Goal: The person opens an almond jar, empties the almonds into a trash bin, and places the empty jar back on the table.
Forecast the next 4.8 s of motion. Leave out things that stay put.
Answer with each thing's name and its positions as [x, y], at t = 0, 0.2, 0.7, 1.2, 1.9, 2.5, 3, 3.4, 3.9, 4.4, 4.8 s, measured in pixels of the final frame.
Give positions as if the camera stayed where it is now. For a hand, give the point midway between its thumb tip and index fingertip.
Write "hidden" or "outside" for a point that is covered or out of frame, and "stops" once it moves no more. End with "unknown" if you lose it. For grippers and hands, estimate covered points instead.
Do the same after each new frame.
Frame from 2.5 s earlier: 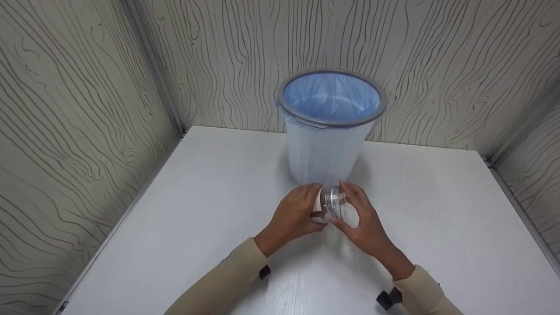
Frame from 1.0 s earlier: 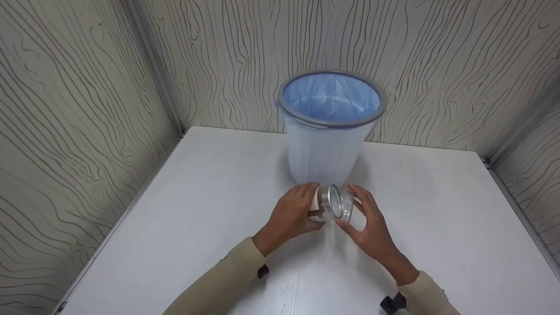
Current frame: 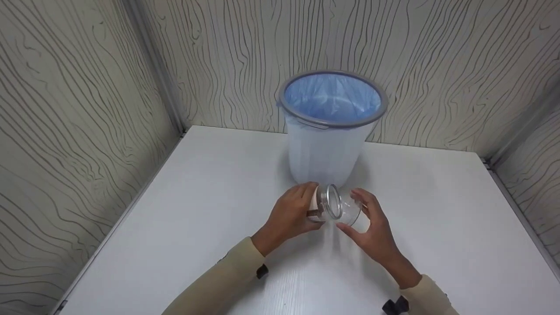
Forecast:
round transparent plastic lid: [349, 210] [350, 210] [350, 213] [353, 212] [354, 217] [354, 219] [356, 219] [357, 219] [356, 220] [354, 225] [354, 229]
right hand: [352, 214] [353, 215] [353, 218] [356, 219] [358, 224] [357, 226] [358, 229] [360, 223] [360, 225] [358, 230] [358, 232]

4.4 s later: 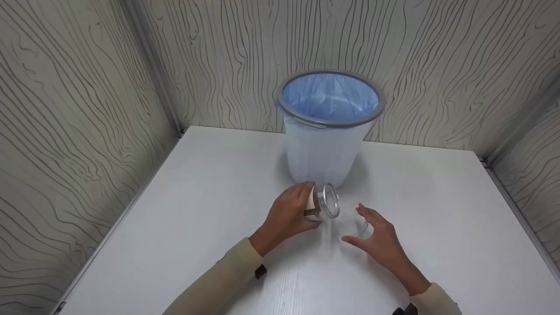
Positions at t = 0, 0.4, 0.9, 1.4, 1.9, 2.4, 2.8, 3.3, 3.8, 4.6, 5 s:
round transparent plastic lid: [353, 224] [352, 228] [353, 233] stops
right hand: [356, 229] [356, 231] [358, 235] [360, 239] [361, 241] [361, 242] [359, 241] [363, 224] [367, 210] [377, 186] [382, 174]

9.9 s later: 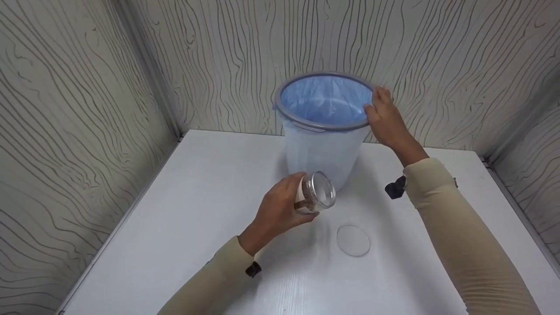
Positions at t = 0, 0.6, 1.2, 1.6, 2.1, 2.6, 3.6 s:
clear almond jar with silver rim: [307, 194] [304, 185] [301, 179] [300, 172] [296, 166] [294, 158] [287, 141]
left hand: [319, 202] [316, 193] [312, 186] [310, 180] [306, 174] [304, 167] [297, 149]

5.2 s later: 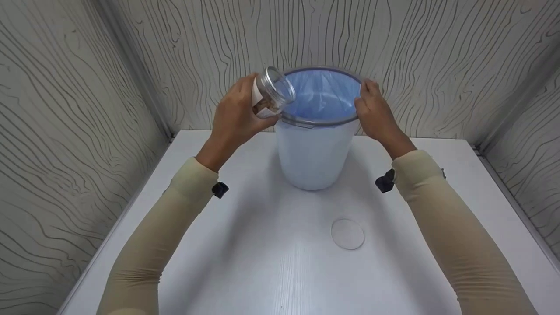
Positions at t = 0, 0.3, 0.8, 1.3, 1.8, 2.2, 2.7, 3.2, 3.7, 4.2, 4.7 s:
clear almond jar with silver rim: [265, 95] [266, 91] [263, 83] [264, 81] [266, 79] [267, 78] [269, 79] [272, 78] stops
left hand: [275, 104] [275, 99] [273, 90] [274, 89] [275, 87] [277, 84] [278, 84] [281, 84] [281, 84] [283, 82] [280, 78]

